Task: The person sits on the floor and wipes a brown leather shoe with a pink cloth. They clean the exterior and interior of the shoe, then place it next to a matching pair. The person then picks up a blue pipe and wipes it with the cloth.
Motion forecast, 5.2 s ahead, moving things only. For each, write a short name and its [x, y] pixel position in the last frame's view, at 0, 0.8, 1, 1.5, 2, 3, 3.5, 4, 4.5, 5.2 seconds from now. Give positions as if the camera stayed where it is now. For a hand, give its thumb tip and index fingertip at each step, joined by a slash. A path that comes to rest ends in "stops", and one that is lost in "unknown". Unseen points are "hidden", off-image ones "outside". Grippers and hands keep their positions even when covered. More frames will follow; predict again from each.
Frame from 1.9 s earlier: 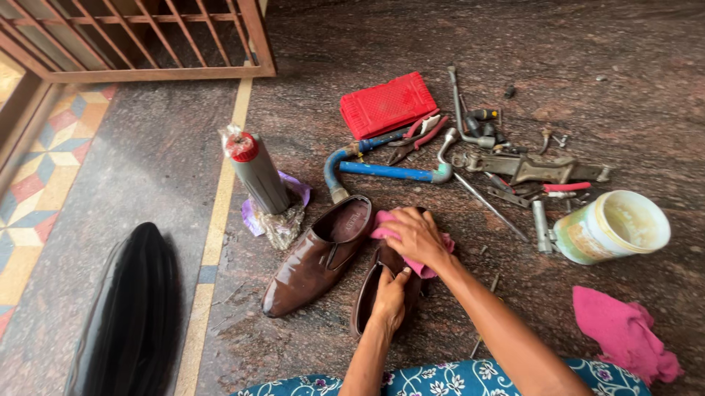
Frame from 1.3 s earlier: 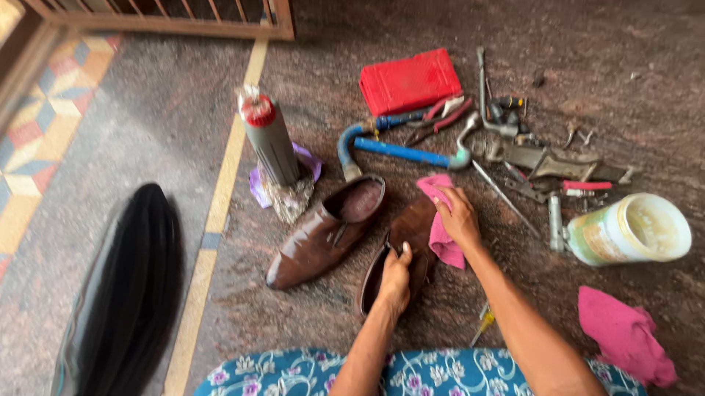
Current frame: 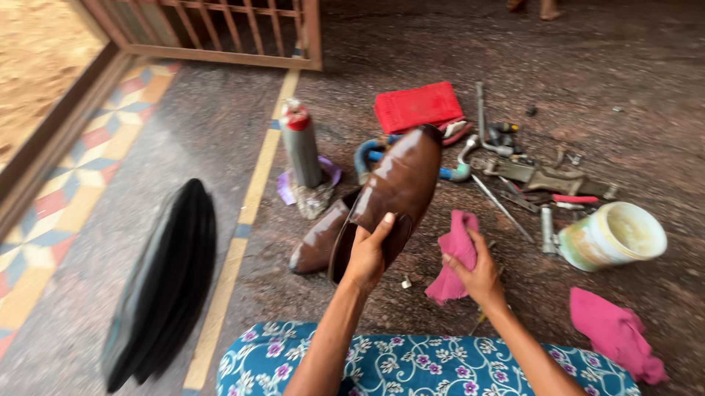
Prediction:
brown leather shoe: [389, 200] [249, 208] [248, 183] [243, 188] stops
brown leather shoe: [325, 236] [325, 236] [325, 236] [325, 236] [367, 238] [369, 250] [380, 262] [397, 269] [386, 262] [395, 257]
pink cloth: [455, 257] [417, 240] [418, 235] [368, 206] [415, 256] [454, 223] [413, 221] [404, 260] [417, 221] [418, 260]
left hand: [389, 214]/[390, 197] [262, 211]/[247, 192] [259, 178]/[250, 168] [323, 236]/[291, 216] [364, 231]/[334, 207] [365, 243]/[361, 238] [389, 255]/[389, 246] [363, 239]/[392, 231] [395, 238]/[405, 231] [390, 227]/[405, 231]
right hand: [445, 257]/[464, 227] [414, 232]/[427, 205] [414, 225]/[428, 201] [368, 225]/[361, 181] [395, 245]/[401, 197] [450, 206]/[462, 185] [409, 220]/[410, 205] [379, 251]/[372, 232] [414, 222]/[403, 208] [423, 256]/[412, 235]

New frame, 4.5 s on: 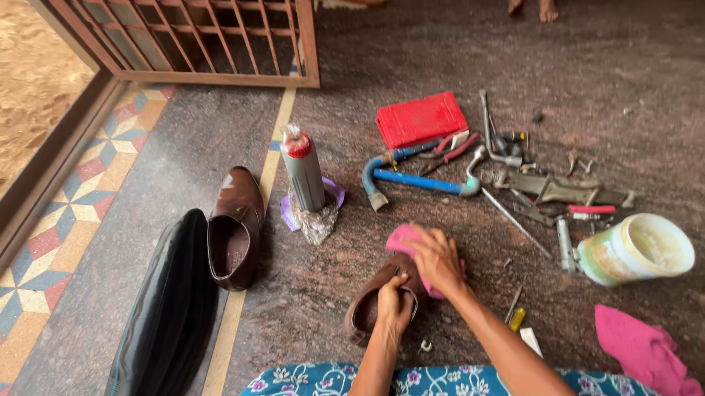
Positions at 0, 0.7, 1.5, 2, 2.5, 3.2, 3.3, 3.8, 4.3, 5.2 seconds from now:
brown leather shoe: [391, 294] [399, 289] [398, 297] [399, 294] [401, 292] [401, 298] [400, 296] [403, 287] [409, 270] [393, 264]
pink cloth: [422, 256] [426, 300] [425, 286] [451, 265] [400, 268] [427, 267] [434, 264] [432, 273] [415, 229] [397, 280]
left hand: [399, 275]/[409, 266] [394, 265]/[410, 267] [374, 271]/[403, 260] [398, 277]/[409, 268] [404, 274]/[408, 267] [409, 277]/[413, 269] [409, 276]/[413, 271] [426, 267]/[422, 280] [407, 259]/[410, 269] [354, 267]/[384, 250]
right hand: [418, 257]/[405, 243] [431, 295]/[418, 273] [424, 280]/[408, 265] [447, 254]/[444, 238] [370, 274]/[363, 268] [414, 269]/[406, 257] [423, 263]/[414, 250] [431, 275]/[423, 257] [411, 231]/[406, 213] [390, 286]/[377, 268]

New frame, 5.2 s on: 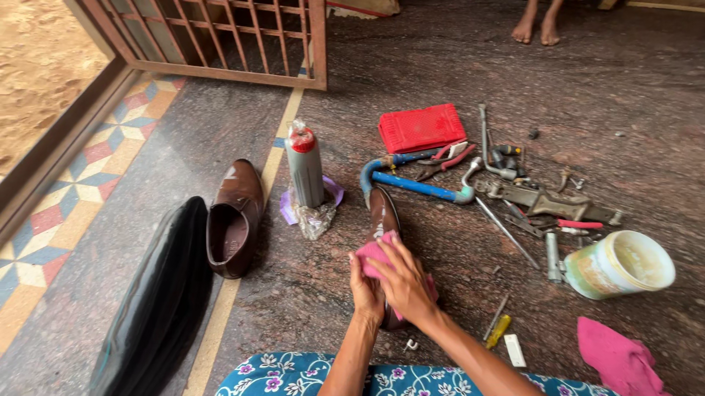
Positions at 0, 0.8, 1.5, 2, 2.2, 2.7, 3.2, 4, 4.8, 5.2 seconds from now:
brown leather shoe: [387, 255] [386, 254] [380, 250] [397, 263] [391, 262] [383, 251] [385, 257] [385, 282] [390, 292] [378, 287]
pink cloth: [389, 270] [384, 253] [406, 286] [387, 224] [383, 217] [380, 249] [390, 257] [409, 244] [384, 214] [381, 263]
left hand: [349, 255]/[379, 242] [368, 257]/[374, 247] [362, 256]/[370, 247] [374, 252]/[373, 241] [376, 253]/[376, 245] [371, 254]/[372, 242] [401, 289]/[392, 296] [435, 281]/[426, 262] [389, 250]/[395, 228] [327, 239]/[361, 221]
right hand: [382, 275]/[370, 257] [384, 259]/[373, 240] [414, 290]/[392, 280] [371, 222]/[362, 210] [368, 208]/[356, 181] [379, 257]/[364, 242] [393, 263]/[379, 243] [401, 248]/[388, 227] [382, 220]/[374, 194] [387, 280]/[372, 256]

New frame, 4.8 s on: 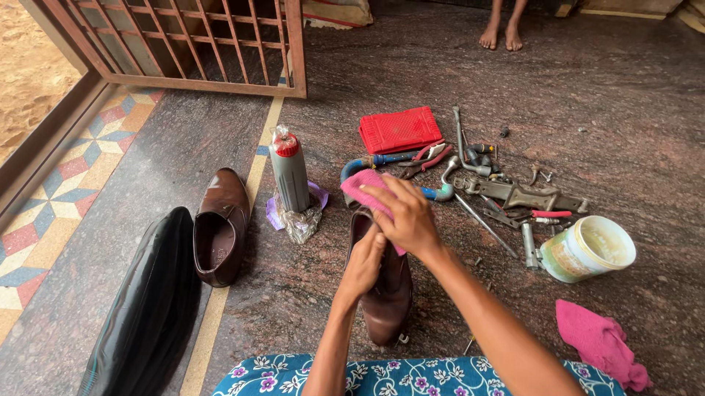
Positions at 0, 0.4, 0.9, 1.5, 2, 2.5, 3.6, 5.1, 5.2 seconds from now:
brown leather shoe: [382, 277] [370, 276] [367, 276] [377, 299] [377, 293] [378, 294] [388, 291] [376, 272] [377, 271]
pink cloth: [374, 201] [372, 250] [422, 275] [400, 292] [407, 292] [436, 268] [437, 263] [411, 244] [419, 242]
left hand: [380, 236]/[384, 217] [319, 230]/[351, 214] [333, 243]/[328, 242] [352, 258]/[374, 266] [370, 269]/[380, 265] [385, 275]/[387, 279] [372, 267]/[397, 263] [401, 285]/[403, 280] [401, 277]/[401, 268]
right hand: [372, 208]/[364, 183] [379, 267]/[364, 244] [426, 281]/[409, 259] [380, 286]/[377, 269] [409, 299]/[398, 275] [419, 270]/[405, 252] [432, 251]/[432, 228] [410, 249]/[403, 232] [416, 246]/[411, 229]

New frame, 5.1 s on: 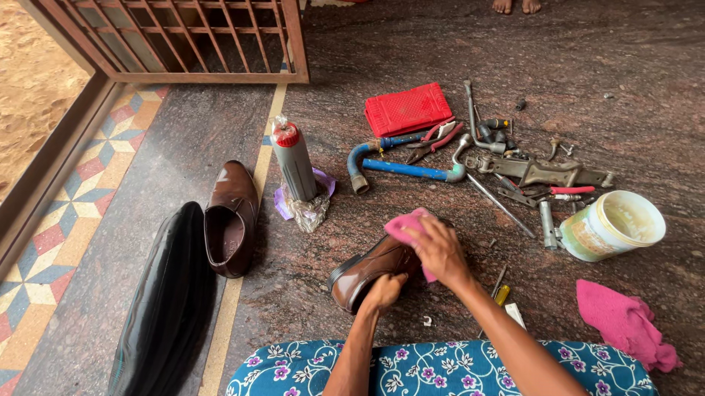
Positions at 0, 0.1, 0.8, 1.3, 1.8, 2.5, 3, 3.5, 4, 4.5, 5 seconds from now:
brown leather shoe: [383, 265] [383, 264] [404, 262] [405, 260] [414, 249] [377, 232] [432, 227] [404, 244] [392, 253] stops
pink cloth: [414, 236] [422, 233] [400, 254] [424, 279] [483, 253] [450, 209] [467, 280] [453, 245] [410, 248] [423, 243] [424, 236]
left hand: [408, 277]/[410, 271] [407, 270]/[408, 260] [360, 233]/[389, 236] [374, 230]/[379, 241] [421, 224]/[415, 205] [448, 219]/[430, 218] [417, 264]/[427, 260] [380, 272]/[361, 242] [403, 291]/[387, 251] [400, 283]/[401, 251] [400, 280]/[398, 256]
right hand: [414, 241]/[406, 224] [420, 238]/[414, 220] [386, 252]/[380, 233] [417, 294]/[398, 273] [486, 250]/[487, 226] [436, 169]/[436, 155] [465, 254]/[465, 236] [453, 221]/[462, 209] [404, 256]/[395, 243] [429, 244]/[406, 241] [416, 231]/[410, 223]

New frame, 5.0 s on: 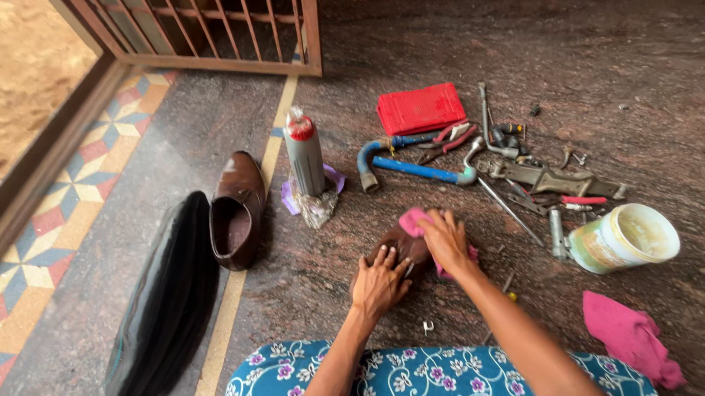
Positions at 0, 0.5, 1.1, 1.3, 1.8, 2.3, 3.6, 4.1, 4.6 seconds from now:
pink cloth: [433, 238] [425, 234] [444, 237] [444, 253] [445, 285] [440, 246] [434, 224] [421, 239] [418, 240]
right hand: [424, 233]/[419, 225] [411, 237]/[385, 222] [440, 223]/[436, 203] [443, 239]/[437, 221] [439, 271]/[424, 252] [447, 253]/[426, 232] [425, 225]/[412, 211] [414, 245]/[401, 238] [401, 243]/[387, 239]

